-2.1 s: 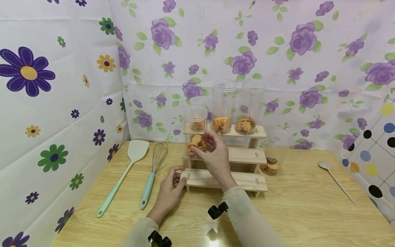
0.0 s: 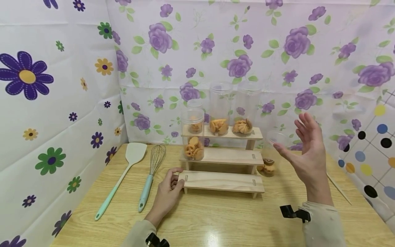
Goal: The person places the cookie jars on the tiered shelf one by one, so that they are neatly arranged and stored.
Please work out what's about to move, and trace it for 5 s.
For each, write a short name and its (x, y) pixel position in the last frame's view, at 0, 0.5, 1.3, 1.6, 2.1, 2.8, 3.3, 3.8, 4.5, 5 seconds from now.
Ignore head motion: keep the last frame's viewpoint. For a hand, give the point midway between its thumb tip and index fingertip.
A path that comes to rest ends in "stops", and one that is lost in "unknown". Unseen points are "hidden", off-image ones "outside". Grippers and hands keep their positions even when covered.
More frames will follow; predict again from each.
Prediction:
clear jar of chocolate-topped cookies: (272, 154) (272, 154) (272, 155) (272, 154) (273, 154) (286, 143) (290, 134) (274, 134) (237, 136) (221, 136)
right hand: (285, 131) (283, 138) (268, 152) (267, 154) (268, 154) (279, 144) (281, 138) (267, 139) (233, 141) (218, 139)

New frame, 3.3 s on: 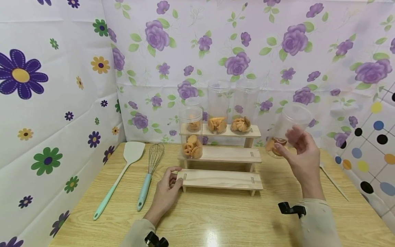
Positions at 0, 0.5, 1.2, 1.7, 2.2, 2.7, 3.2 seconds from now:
clear jar of chocolate-topped cookies: (288, 131) (272, 131) (235, 134) (220, 134) stops
right hand: (279, 136) (266, 137) (231, 139) (217, 137) (215, 138) (214, 137) (225, 134)

